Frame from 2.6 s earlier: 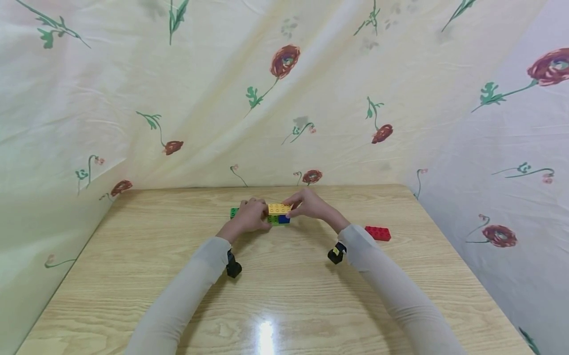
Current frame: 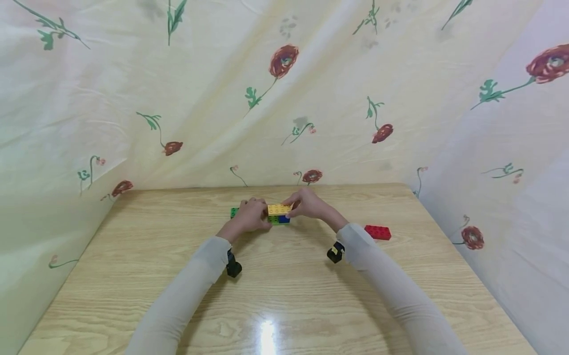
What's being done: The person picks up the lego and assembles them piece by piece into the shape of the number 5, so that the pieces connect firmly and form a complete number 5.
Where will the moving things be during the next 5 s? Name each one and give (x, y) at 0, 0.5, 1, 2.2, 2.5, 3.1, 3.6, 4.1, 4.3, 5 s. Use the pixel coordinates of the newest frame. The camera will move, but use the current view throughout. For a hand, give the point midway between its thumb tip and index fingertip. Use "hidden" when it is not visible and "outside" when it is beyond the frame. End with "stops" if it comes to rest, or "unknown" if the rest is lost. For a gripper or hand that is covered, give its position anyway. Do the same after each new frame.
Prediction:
left hand: (279, 223) (279, 224) (279, 224) (251, 209) (243, 210) (242, 218) stops

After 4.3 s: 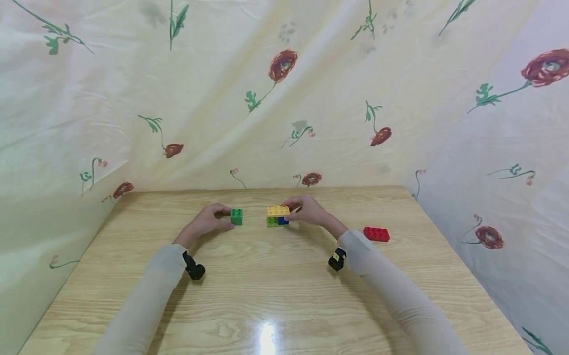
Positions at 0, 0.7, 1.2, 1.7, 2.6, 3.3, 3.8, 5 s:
dark green square lego brick: (236, 217) (237, 215) (237, 213) (242, 208) (261, 202) (271, 204) stops
left hand: (243, 219) (243, 219) (243, 217) (248, 213) (267, 206) (277, 209) stops

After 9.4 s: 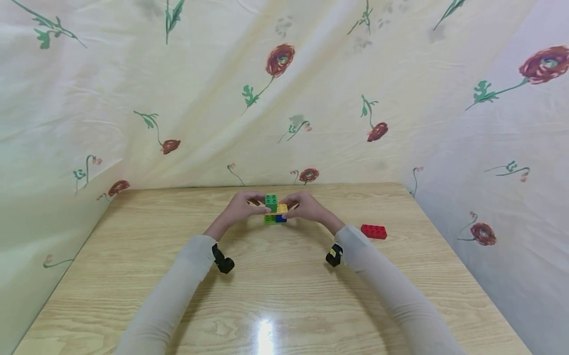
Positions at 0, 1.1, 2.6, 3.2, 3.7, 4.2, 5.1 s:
right hand: (290, 211) (290, 209) (289, 208) (288, 207) (293, 204) (322, 206) (368, 230)

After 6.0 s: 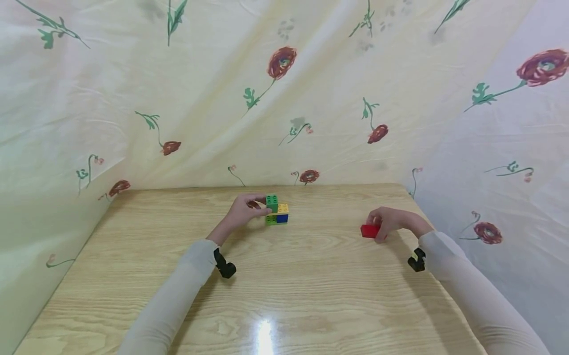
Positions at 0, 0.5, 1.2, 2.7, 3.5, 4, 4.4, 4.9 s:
red rectangular lego brick: (373, 231) (364, 228) (341, 218) (294, 197) (282, 197) (280, 198) stops
right hand: (384, 235) (374, 232) (350, 221) (302, 197) (289, 197) (286, 197) stops

